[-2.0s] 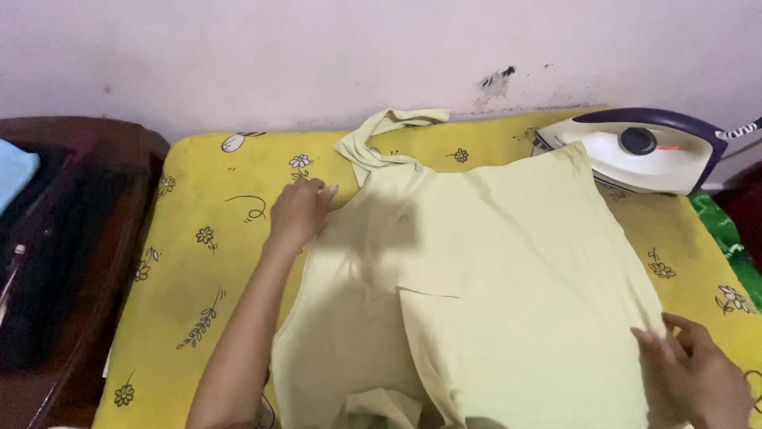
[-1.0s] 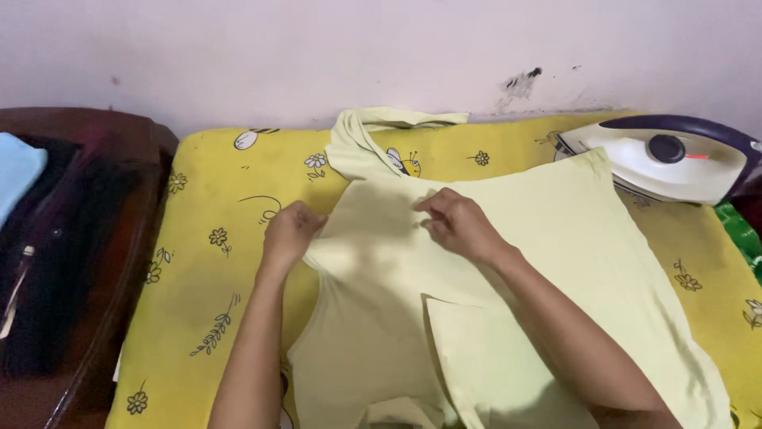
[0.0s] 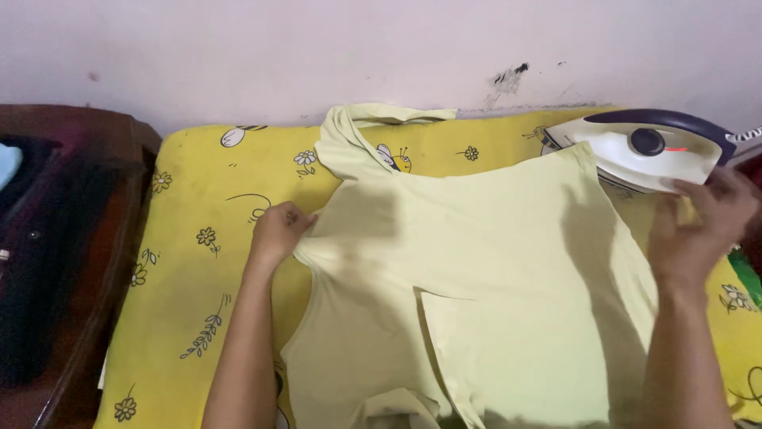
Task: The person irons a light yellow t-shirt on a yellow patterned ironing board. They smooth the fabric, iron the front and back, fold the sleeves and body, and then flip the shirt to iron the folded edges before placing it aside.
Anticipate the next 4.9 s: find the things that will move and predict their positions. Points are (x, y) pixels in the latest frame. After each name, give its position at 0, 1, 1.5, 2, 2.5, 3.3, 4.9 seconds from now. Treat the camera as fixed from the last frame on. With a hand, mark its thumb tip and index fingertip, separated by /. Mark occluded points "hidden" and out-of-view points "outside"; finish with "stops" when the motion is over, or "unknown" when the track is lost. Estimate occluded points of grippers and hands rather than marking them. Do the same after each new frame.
white and purple iron: (643, 150) (643, 150) (643, 150) (643, 150) (630, 137) (642, 128) (642, 128)
left hand: (315, 216)/(303, 226) (289, 236)/(272, 260) (317, 376)/(287, 363) (306, 399)/(290, 356) (326, 184)/(311, 192) (346, 141)/(325, 153) outside

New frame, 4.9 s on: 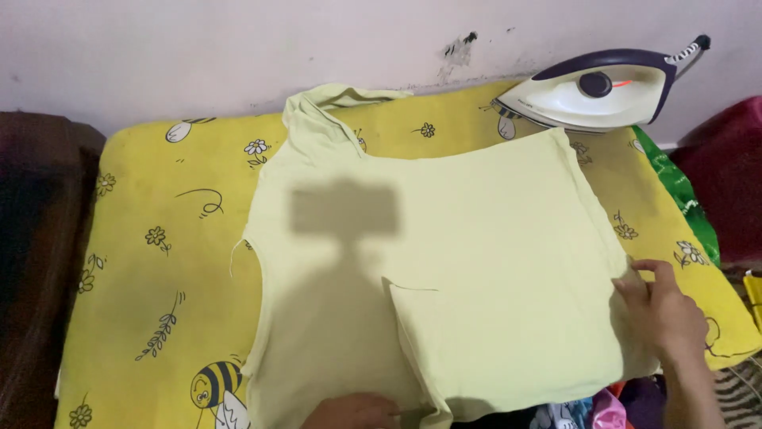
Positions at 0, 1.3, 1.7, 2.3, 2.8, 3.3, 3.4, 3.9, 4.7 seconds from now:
light yellow t-shirt: (441, 280) (446, 278) (445, 278) (442, 273) (442, 261) (438, 271) stops
white and purple iron: (593, 93) (593, 93) (593, 93) (593, 93) (595, 93) (514, 191) (469, 238) (342, 220) (366, 272)
left hand: (387, 420)/(396, 411) outside/(283, 396) (262, 387)/(244, 351) (312, 148)/(298, 146) (265, 187)/(239, 178) (258, 224)/(222, 196) (253, 230)/(219, 197) (243, 235)/(211, 202) (233, 240)/(205, 203)
right hand: (620, 274)/(640, 269) (622, 291)/(644, 276) (633, 287)/(635, 281) (559, 143)/(567, 138) (576, 80)/(579, 43) (484, 181)/(528, 156) (430, 242)/(459, 210) (305, 214)/(319, 190) (329, 257)/(344, 239)

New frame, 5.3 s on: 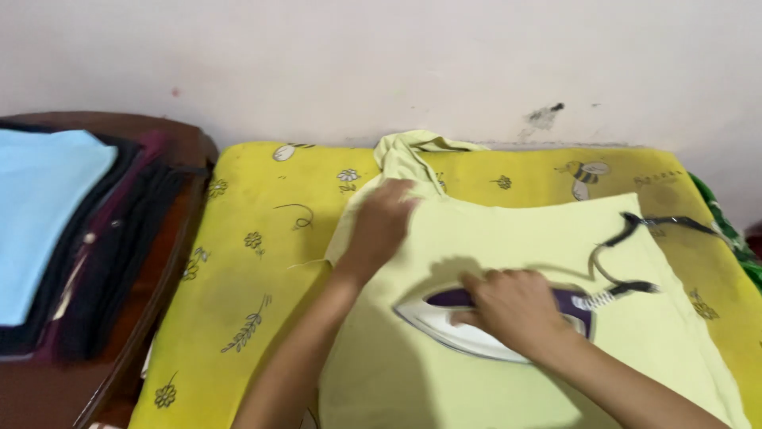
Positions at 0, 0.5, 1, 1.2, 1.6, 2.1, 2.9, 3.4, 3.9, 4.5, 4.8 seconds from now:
light yellow t-shirt: (500, 319) (500, 319) (500, 319) (500, 319) (500, 319) (488, 309) (503, 317) stops
white and purple iron: (491, 322) (528, 211) (663, 312) (660, 238) (667, 318) (674, 316) (678, 253) (662, 252) (659, 296) (625, 264) (621, 273)
left hand: (414, 201)/(415, 201) (449, 210)/(443, 188) (520, 236)/(503, 206) (516, 238)/(503, 205) (517, 239)/(504, 207) (526, 231)/(511, 207) (516, 238)/(505, 206) stops
right hand: (448, 323)/(480, 292) (490, 195)/(526, 183) (627, 280)/(679, 279) (630, 203)/(679, 206) (629, 264)/(663, 290) (619, 197)/(631, 187) (681, 207)/(675, 190) (655, 205)/(653, 197) (657, 248)/(647, 230) (623, 223)/(618, 205) (617, 232)/(610, 212)

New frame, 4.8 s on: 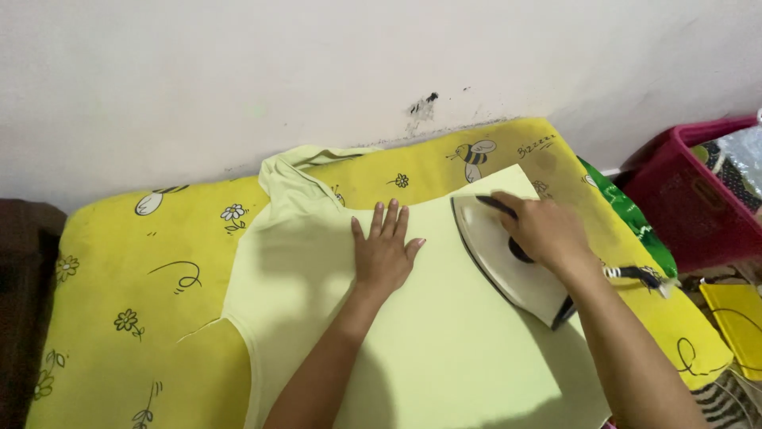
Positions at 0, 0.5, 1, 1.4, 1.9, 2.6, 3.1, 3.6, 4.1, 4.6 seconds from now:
white and purple iron: (514, 255) (500, 218) (544, 202) (593, 325) (535, 251) (310, 274) (506, 321) (571, 264) (528, 349) (357, 360)
left hand: (422, 237)/(405, 211) (421, 235)/(405, 209) (421, 238)/(406, 207) (369, 320)/(364, 279) outside outside/(217, 428) outside/(231, 417) outside/(218, 423) outside outside
right hand: (503, 216)/(495, 196) (487, 178)/(485, 163) (542, 158)/(535, 147) (565, 319)/(597, 305) (501, 243)/(535, 225) (268, 275)/(295, 245) (467, 308)/(502, 288) (537, 250)/(567, 244) (511, 355)/(546, 333) (316, 385)/(343, 340)

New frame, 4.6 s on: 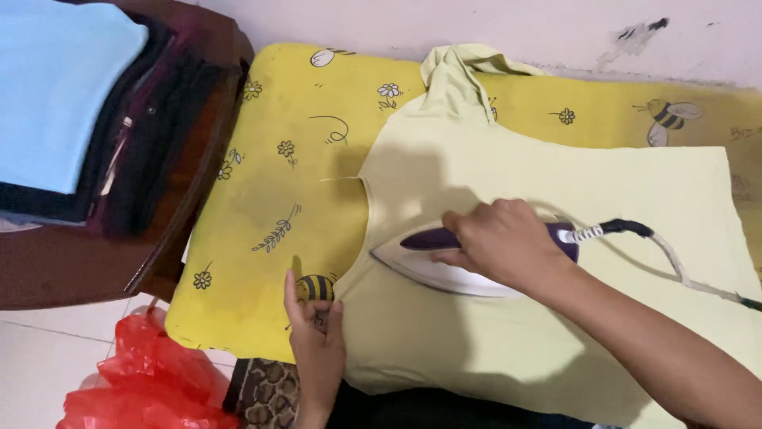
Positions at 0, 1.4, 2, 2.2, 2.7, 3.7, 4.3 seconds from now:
light yellow t-shirt: (536, 265) (536, 265) (536, 265) (536, 265) (536, 265) (532, 224) (539, 186)
white and purple iron: (474, 255) (426, 166) (576, 169) (602, 163) outside outside outside
left hand: (336, 304)/(285, 272) (430, 320)/(401, 266) (428, 321)/(403, 266) (425, 321)/(402, 266) (421, 321)/(399, 270) (440, 58)/(432, 48) (461, 114)/(466, 65)
right hand: (433, 258)/(469, 233) (393, 155)/(425, 138) (539, 149)/(588, 137) (562, 140)/(612, 136) (743, 177)/outside (711, 117)/(719, 113) (688, 177)/(692, 153)

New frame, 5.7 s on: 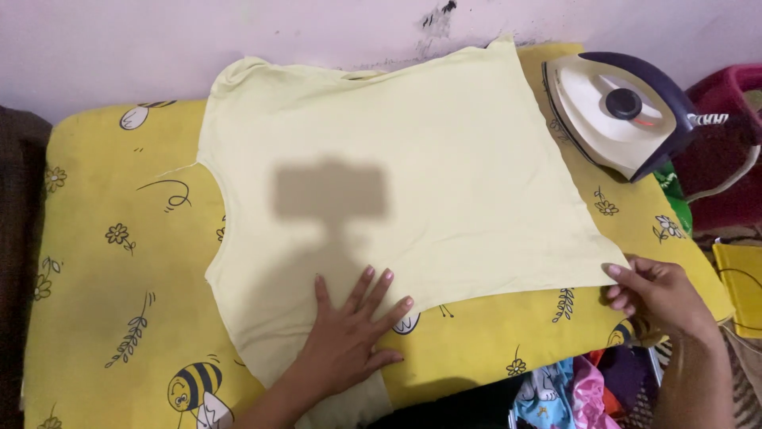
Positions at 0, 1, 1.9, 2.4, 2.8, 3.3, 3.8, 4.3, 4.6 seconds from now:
white and purple iron: (617, 113) (617, 113) (606, 114) (538, 186) (551, 187) (546, 188) (526, 158) stops
left hand: (405, 358)/(410, 302) (410, 289)/(400, 235) (401, 344)/(397, 290) (288, 293)/(266, 256) (284, 294)/(264, 257) (279, 294)/(258, 259) (425, 332)/(435, 275) (510, 318)/(525, 265) (509, 318)/(528, 277)
right hand: (609, 270)/(608, 282) (553, 209)/(598, 180) (586, 74)/(621, 67) (493, 185)/(530, 160) (514, 193)/(556, 164) (507, 190)/(549, 169) (607, 225)/(622, 227) (610, 271)/(629, 278) (607, 272)/(622, 277)

